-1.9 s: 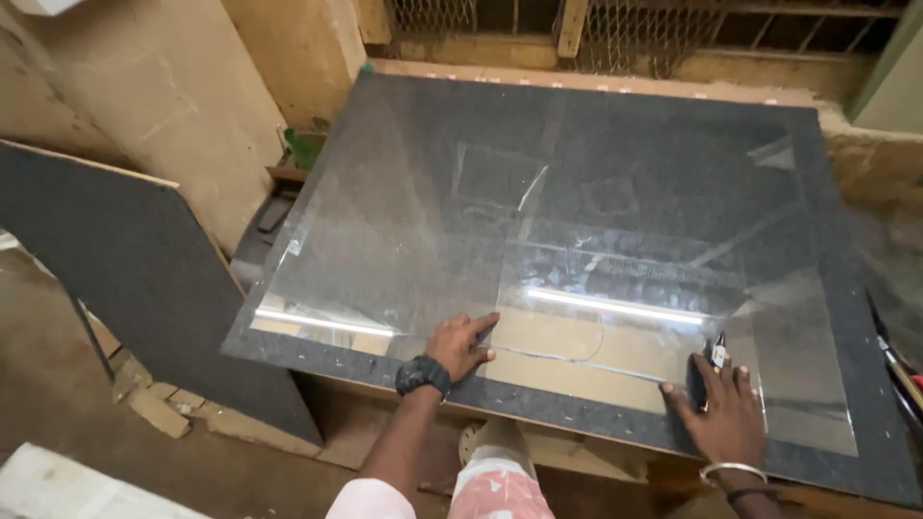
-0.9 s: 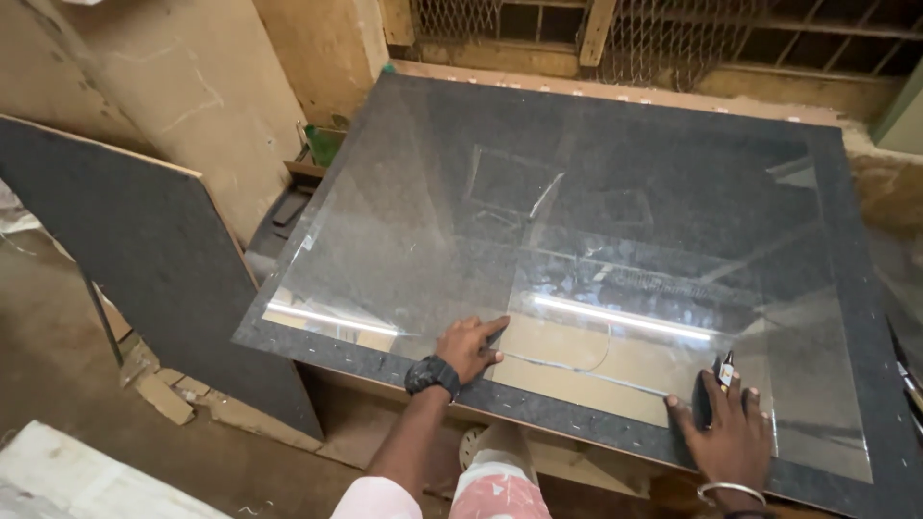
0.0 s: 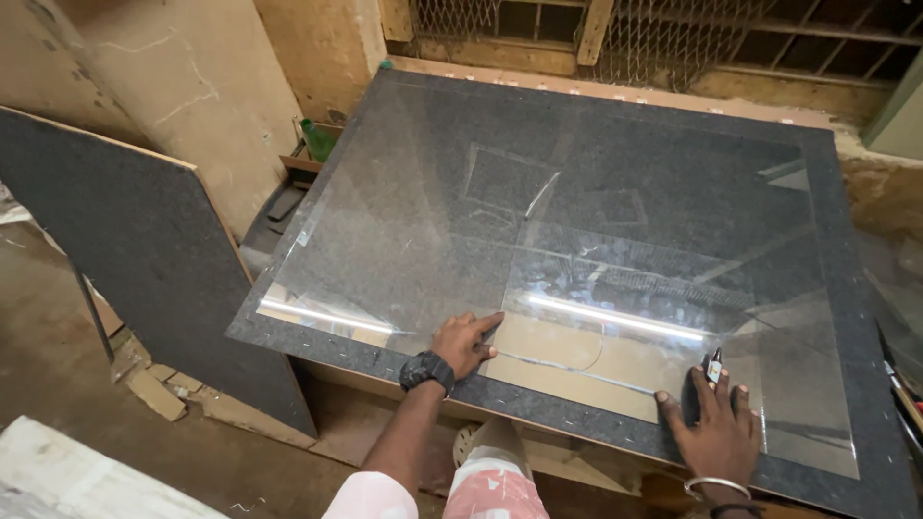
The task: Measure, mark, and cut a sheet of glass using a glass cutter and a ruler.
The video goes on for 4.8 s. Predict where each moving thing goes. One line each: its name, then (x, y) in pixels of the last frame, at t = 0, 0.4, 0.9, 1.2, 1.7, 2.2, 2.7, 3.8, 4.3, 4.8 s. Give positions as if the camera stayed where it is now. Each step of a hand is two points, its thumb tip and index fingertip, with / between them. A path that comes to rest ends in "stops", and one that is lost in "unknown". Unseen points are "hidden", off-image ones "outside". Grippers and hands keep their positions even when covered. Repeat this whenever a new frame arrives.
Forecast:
black and white marker pen: (714, 368) (714, 368) (714, 368) (714, 368) (714, 368) (714, 368) (714, 368) (714, 368) (777, 411) (849, 459)
left hand: (495, 353)/(501, 315) (494, 353)/(500, 314) (494, 351)/(501, 313) (494, 351)/(501, 314) (494, 351)/(501, 315) (495, 354)/(499, 316) (493, 384)/(484, 341) (483, 389)/(479, 363) unknown
right hand: (661, 400)/(698, 369) (661, 400)/(697, 369) (659, 399)/(696, 370) (658, 400)/(692, 369) (658, 399)/(692, 370) (663, 400)/(692, 373) (776, 458)/(783, 440) (764, 465)/(766, 451) unknown

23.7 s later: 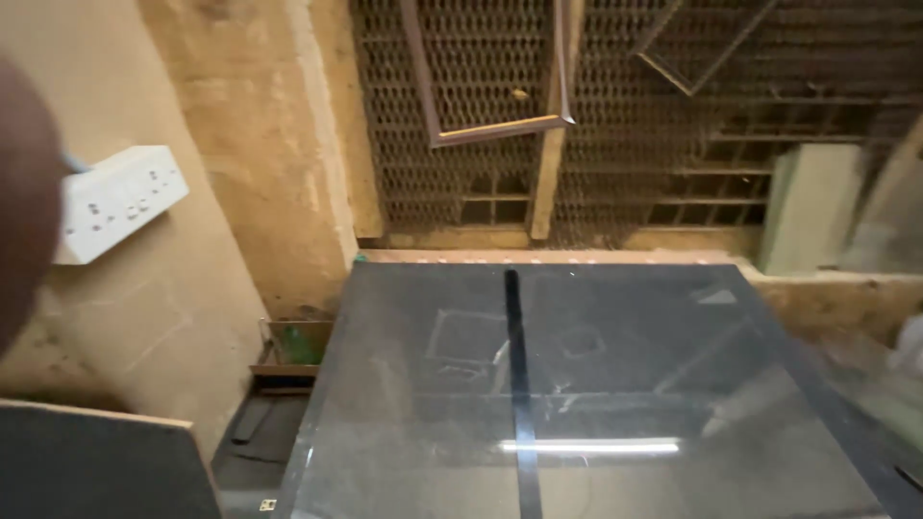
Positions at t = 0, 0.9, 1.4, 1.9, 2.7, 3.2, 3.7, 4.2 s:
green plastic bottle: (298, 346) (298, 346) (298, 346) (308, 306) (313, 233) (283, 214) (278, 213) (287, 261)
brass glass cutter: hidden hidden hidden hidden (473, 292) (417, 274) (408, 271) (386, 257)

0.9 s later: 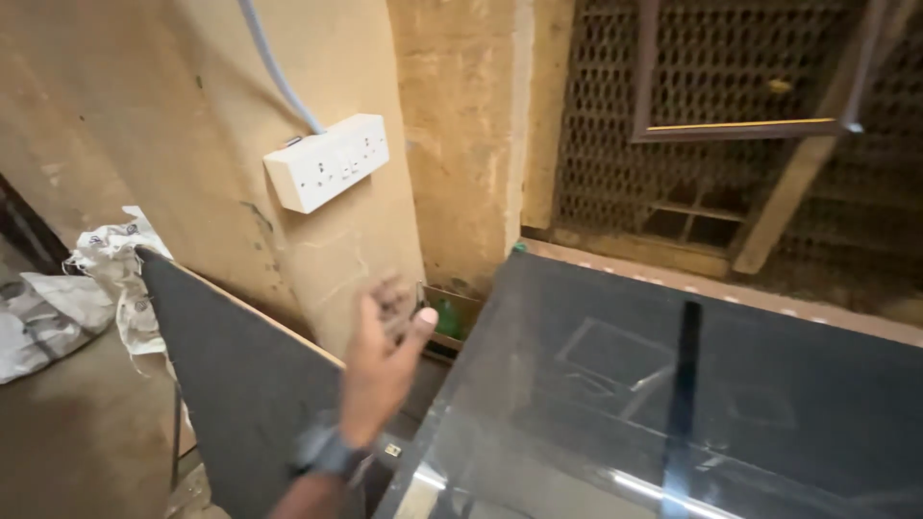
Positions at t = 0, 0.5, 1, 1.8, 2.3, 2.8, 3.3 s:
green plastic bottle: (444, 316) (444, 316) (468, 281) (496, 218) (473, 194) (468, 193) (463, 239)
brass glass cutter: hidden hidden hidden (661, 327) (597, 290) (589, 284) (566, 262)
left hand: (430, 317)/(404, 285) (464, 338)/(434, 313) (482, 296)/(460, 265) (516, 261)/(508, 201) (501, 254)/(464, 179) (491, 247)/(455, 176) (479, 267)/(473, 212)

